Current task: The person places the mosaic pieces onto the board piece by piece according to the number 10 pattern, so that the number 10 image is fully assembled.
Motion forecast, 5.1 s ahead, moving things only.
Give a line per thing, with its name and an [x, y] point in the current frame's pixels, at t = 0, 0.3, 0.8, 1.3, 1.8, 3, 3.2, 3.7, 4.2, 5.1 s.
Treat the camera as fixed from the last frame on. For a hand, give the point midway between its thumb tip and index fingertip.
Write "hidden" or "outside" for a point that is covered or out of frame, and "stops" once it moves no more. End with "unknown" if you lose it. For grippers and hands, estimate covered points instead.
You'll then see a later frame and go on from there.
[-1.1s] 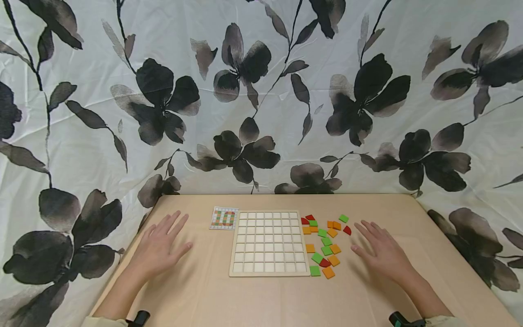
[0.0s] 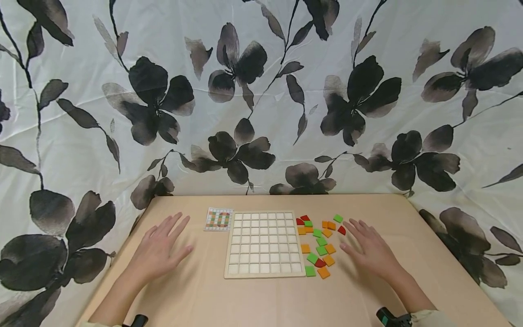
left hand: [186, 234] [188, 234] [188, 230] [194, 230] [205, 231] [227, 232] [229, 233] [229, 240] [228, 244] [228, 248]
right hand: [342, 236] [341, 237] [339, 234] [337, 233] [333, 233] [323, 233] [320, 234] [314, 236] [307, 242] [303, 251]

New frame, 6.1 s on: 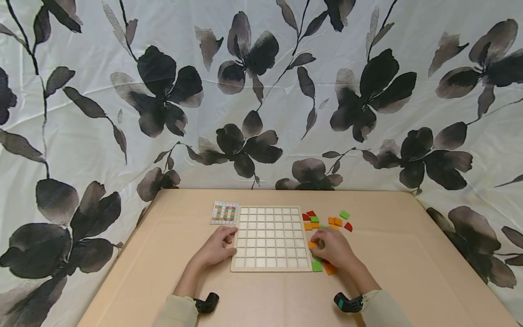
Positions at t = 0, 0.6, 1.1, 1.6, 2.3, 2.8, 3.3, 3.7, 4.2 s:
orange square mosaic tile: [312, 244] [311, 242] [303, 239] [296, 237] [288, 235] [281, 231] [274, 228] [267, 225] [263, 223]
right hand: [310, 249] [308, 245] [300, 243] [293, 241] [286, 237] [278, 234] [271, 231] [265, 228] [260, 226]

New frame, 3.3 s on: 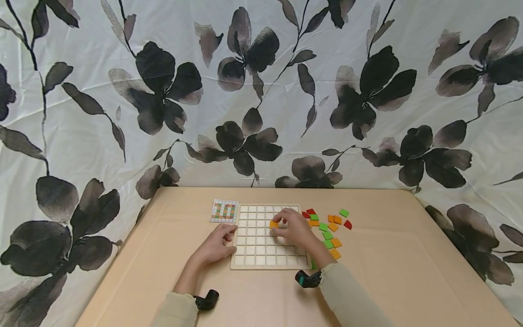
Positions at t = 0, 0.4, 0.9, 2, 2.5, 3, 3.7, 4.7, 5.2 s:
orange square mosaic tile: [274, 225] [267, 223] [263, 221] [252, 216] [249, 216] [246, 216] stops
right hand: [271, 228] [264, 226] [259, 224] [249, 219] [245, 219] [242, 219] [240, 217] [244, 215] [248, 216]

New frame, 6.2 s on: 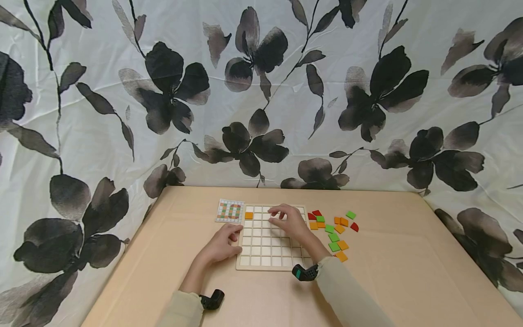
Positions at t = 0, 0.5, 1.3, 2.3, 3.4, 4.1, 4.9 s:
right hand: [267, 217] [274, 219] [288, 222] [310, 237] [323, 258] [320, 257] [315, 252]

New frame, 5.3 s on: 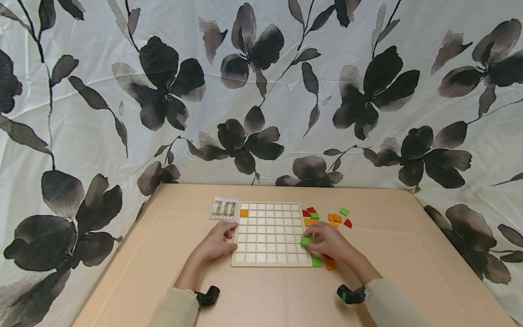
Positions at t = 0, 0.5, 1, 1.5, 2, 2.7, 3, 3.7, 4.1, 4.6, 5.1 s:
green square mosaic tile: [305, 240] [297, 236] [288, 231] [280, 228] [274, 225] [265, 222] [261, 220] [255, 218] [254, 215] stops
right hand: [303, 244] [294, 239] [286, 234] [278, 230] [271, 229] [263, 224] [258, 223] [251, 220] [250, 217] stops

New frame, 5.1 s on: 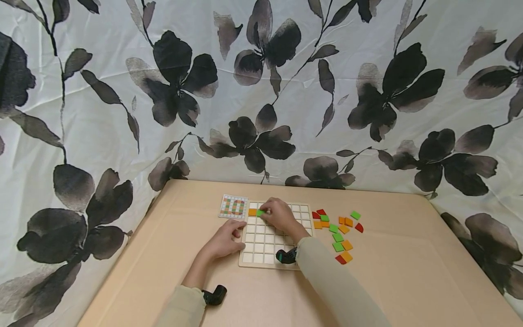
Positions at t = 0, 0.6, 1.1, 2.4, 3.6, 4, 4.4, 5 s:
right hand: [258, 214] [259, 214] [258, 211] [272, 215] [296, 219] [306, 222] [313, 226] [316, 227]

